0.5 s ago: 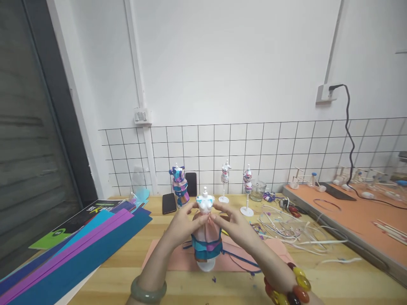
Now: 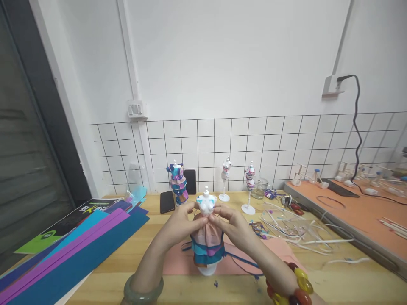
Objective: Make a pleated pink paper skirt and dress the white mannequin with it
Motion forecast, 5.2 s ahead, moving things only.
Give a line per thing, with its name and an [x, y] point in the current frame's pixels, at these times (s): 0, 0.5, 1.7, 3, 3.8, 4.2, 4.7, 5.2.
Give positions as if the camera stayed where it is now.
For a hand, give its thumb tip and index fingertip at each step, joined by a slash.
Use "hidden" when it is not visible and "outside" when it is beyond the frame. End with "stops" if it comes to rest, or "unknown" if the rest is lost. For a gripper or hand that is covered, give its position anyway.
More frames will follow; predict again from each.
white mannequin with layered pink and blue skirt: [207, 233] [213, 242] [219, 233] [204, 230] [200, 225] [197, 227] [197, 232] [193, 205]
pink paper piece with blue trim: [240, 256] [240, 256] [240, 256] [240, 256] [230, 246] [235, 237] [234, 214] [230, 216]
left hand: [207, 218]/[209, 210] [214, 215]/[214, 214] [219, 212]/[216, 210] [207, 211]/[209, 208] [199, 206]/[199, 207] [197, 209]/[196, 200] [200, 218]/[191, 190] [208, 207]/[206, 203]
right hand: [208, 215]/[202, 214] [213, 212]/[208, 220] [218, 207]/[211, 209] [216, 209]/[207, 205] [234, 239]/[229, 240] [230, 226]/[232, 232] [230, 197]/[232, 205] [230, 199]/[229, 206]

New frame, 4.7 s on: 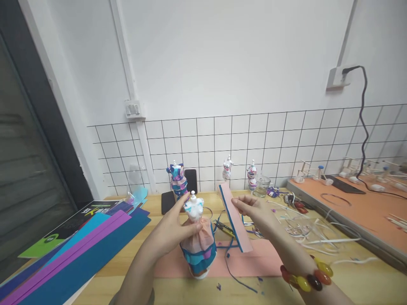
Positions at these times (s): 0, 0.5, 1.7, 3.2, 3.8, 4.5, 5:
white mannequin with layered pink and blue skirt: [198, 236] [192, 202] stops
pink paper piece with blue trim: [235, 218] [230, 221] [250, 263] [238, 271] [225, 267] [240, 258] [237, 257]
left hand: [200, 222]/[191, 192] [208, 213]/[206, 208] [241, 268]/[230, 271] [225, 229]/[223, 237] [224, 227]/[214, 246] [246, 248]/[245, 241] [243, 262]/[247, 263]
right hand: [231, 199]/[233, 207] [232, 202]/[231, 209] [241, 210]/[239, 206] [271, 257]/[257, 254] [240, 269]/[245, 287] [246, 233]/[245, 251] [245, 233]/[239, 239]

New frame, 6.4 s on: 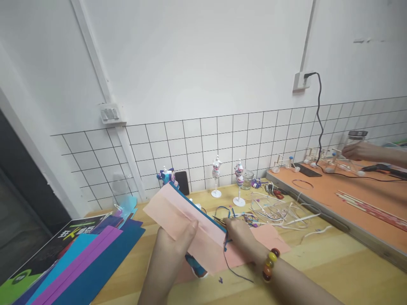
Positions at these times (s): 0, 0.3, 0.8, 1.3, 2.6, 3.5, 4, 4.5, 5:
pink paper piece with blue trim: [186, 227] [183, 222] [177, 219] [188, 225] [230, 240] [211, 239] [208, 232] [252, 236] [279, 285]
yellow thread snips with black blades: [221, 223] [238, 215] [259, 231] [258, 228] [259, 233] [255, 199] [275, 218] [306, 208] [271, 241]
long thin blue paper strip: [226, 241] [228, 230] [233, 232] [237, 228] [242, 218] stops
left hand: [198, 217]/[195, 216] [196, 214]/[191, 213] [193, 211]/[186, 207] [202, 216]/[197, 208] [235, 225]/[228, 214] [229, 233]/[209, 220] [222, 222]/[202, 212] [269, 273]/[259, 252] [281, 282]/[270, 285]
right hand: [227, 226]/[226, 228] [239, 213]/[235, 215] [267, 233]/[265, 239] [258, 225]/[263, 235] [247, 260]/[251, 259] [248, 203]/[254, 210] [260, 221]/[252, 229] [282, 221]/[285, 230] [262, 253]/[263, 261]

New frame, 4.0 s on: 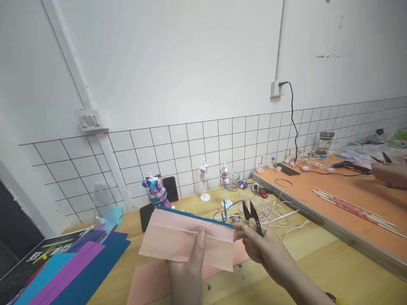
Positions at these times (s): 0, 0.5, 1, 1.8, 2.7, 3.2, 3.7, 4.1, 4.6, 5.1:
pink paper piece with blue trim: [189, 240] [232, 239] [256, 286] [227, 269] [218, 274] [221, 277] [220, 276] [222, 275] stops
yellow thread snips with black blades: [254, 219] [279, 208] [250, 242] [250, 235] [247, 251] [242, 253] stops
left hand: [202, 228]/[185, 219] [247, 275]/[240, 254] [256, 283]/[249, 287] [236, 250]/[220, 258] [228, 247]/[224, 255] [234, 254]/[237, 256] [232, 250]/[237, 252] [234, 254]/[239, 254] [235, 255]/[239, 255] [233, 253]/[230, 262]
right hand: [240, 223]/[234, 232] [258, 221]/[262, 230] [240, 255]/[243, 263] [243, 244]/[242, 255] [252, 247]/[251, 267] [248, 249]/[251, 274] [246, 250]/[250, 273] [245, 248]/[249, 272] [244, 248]/[252, 274] [244, 250]/[256, 274]

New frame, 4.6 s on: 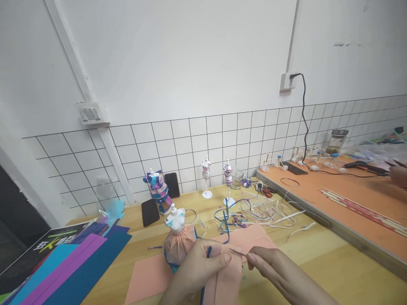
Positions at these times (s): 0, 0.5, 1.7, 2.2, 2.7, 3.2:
pink paper piece with blue trim: [224, 276] [224, 279] [227, 285] [227, 285] [228, 287] [229, 290]
left hand: [236, 258]/[240, 259] [235, 256]/[231, 265] [241, 267]/[241, 273] [242, 266]/[240, 274] [243, 272]/[238, 251] [249, 275]/[245, 255]
right hand: [246, 252]/[254, 279] [247, 253]/[259, 279] [241, 256]/[258, 281] [243, 258]/[257, 283] [243, 258]/[256, 285] [238, 259]/[244, 284]

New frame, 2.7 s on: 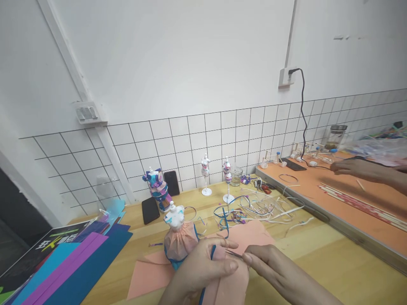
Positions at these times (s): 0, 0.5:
left hand: [241, 267]/[237, 246] [247, 269]/[244, 250]
right hand: [242, 252]/[254, 278] [237, 254]/[243, 278]

